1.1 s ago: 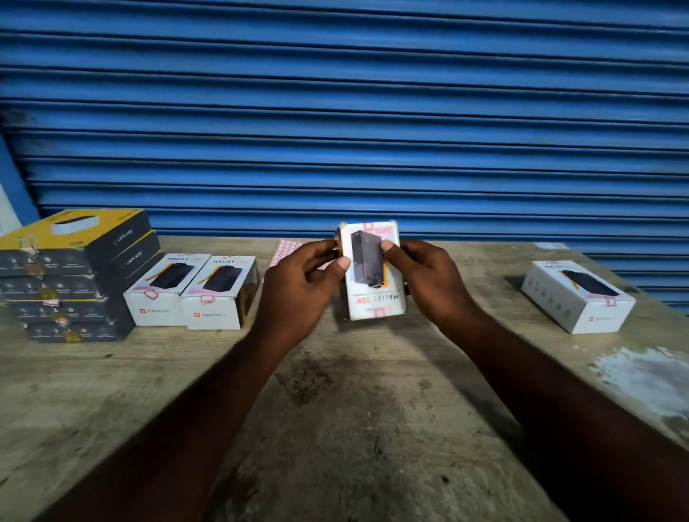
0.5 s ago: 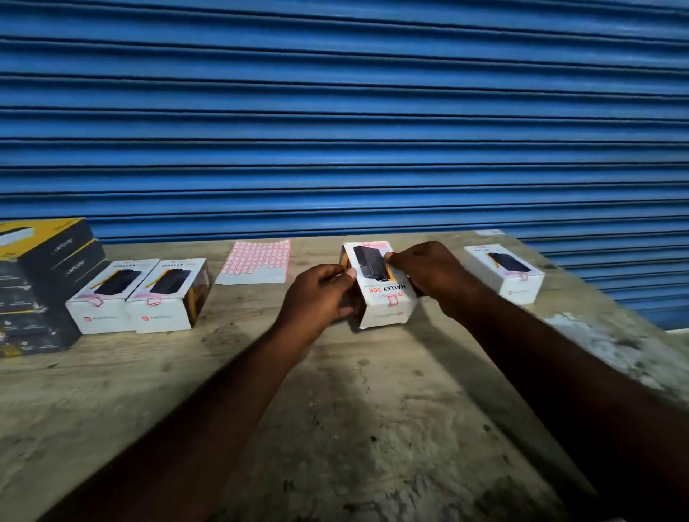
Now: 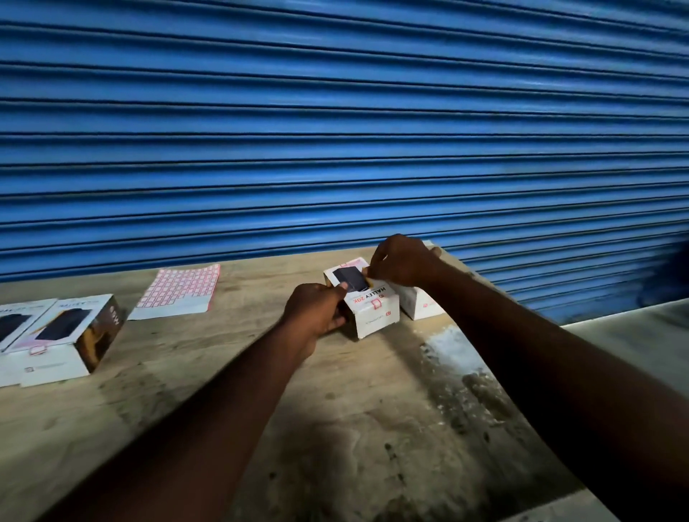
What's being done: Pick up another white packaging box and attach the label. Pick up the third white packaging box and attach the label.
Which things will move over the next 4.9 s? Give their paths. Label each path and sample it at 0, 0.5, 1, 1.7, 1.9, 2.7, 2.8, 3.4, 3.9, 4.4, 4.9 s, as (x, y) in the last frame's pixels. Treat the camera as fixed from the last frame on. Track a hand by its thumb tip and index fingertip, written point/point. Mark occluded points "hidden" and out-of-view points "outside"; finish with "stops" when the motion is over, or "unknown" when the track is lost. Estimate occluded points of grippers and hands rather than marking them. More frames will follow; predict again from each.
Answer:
white Halley 20K box: (363, 296) (380, 295) (385, 292) stops
white Halley 20K box: (65, 337) (65, 337) (65, 337) (65, 337) (65, 337) (65, 337) (65, 337) (61, 339) (94, 333) (173, 305) (201, 306)
left hand: (344, 285)/(346, 293) (367, 281)/(361, 288) (372, 281)/(366, 287) (365, 277)/(360, 288) (336, 275)/(339, 285) (101, 318)/(108, 307) (67, 325)/(78, 313) (4, 342)/(19, 322) (60, 325)/(51, 322) (152, 304)/(146, 301) (187, 292)/(163, 286)
right hand: (364, 268)/(372, 266) (387, 269)/(391, 273) (391, 270)/(393, 267) (387, 266)/(384, 260) (362, 259)/(362, 256) (132, 321)/(137, 327) (111, 327)/(112, 329) (67, 330)/(80, 321) (109, 334)/(120, 309) (180, 298)/(196, 263) (204, 289)/(212, 259)

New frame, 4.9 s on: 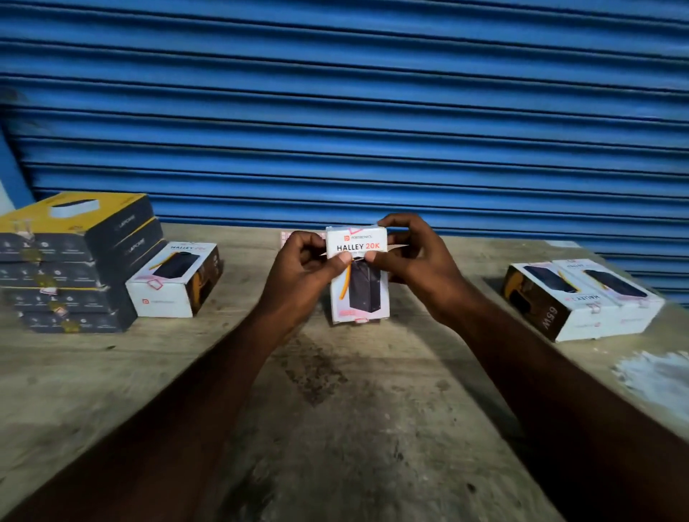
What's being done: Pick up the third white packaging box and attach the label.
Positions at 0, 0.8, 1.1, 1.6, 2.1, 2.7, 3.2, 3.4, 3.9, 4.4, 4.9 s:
left hand: (347, 257)/(326, 248) (352, 273)/(323, 231) (350, 276)/(322, 232) (352, 278)/(321, 231) (360, 280)/(328, 232) (358, 279)/(326, 232) (361, 280)/(331, 233) (359, 276)/(325, 229) (361, 275)/(327, 228) (369, 274)/(336, 229) (363, 271)/(343, 223)
right hand: (366, 257)/(379, 226) (365, 263)/(361, 237) (365, 263)/(363, 235) (372, 254)/(370, 247) (376, 251)/(376, 249) (384, 245)/(380, 242) (389, 251)/(384, 249) (387, 244)/(383, 240) (383, 246)/(382, 242) (396, 246)/(391, 243) (394, 245)/(387, 241)

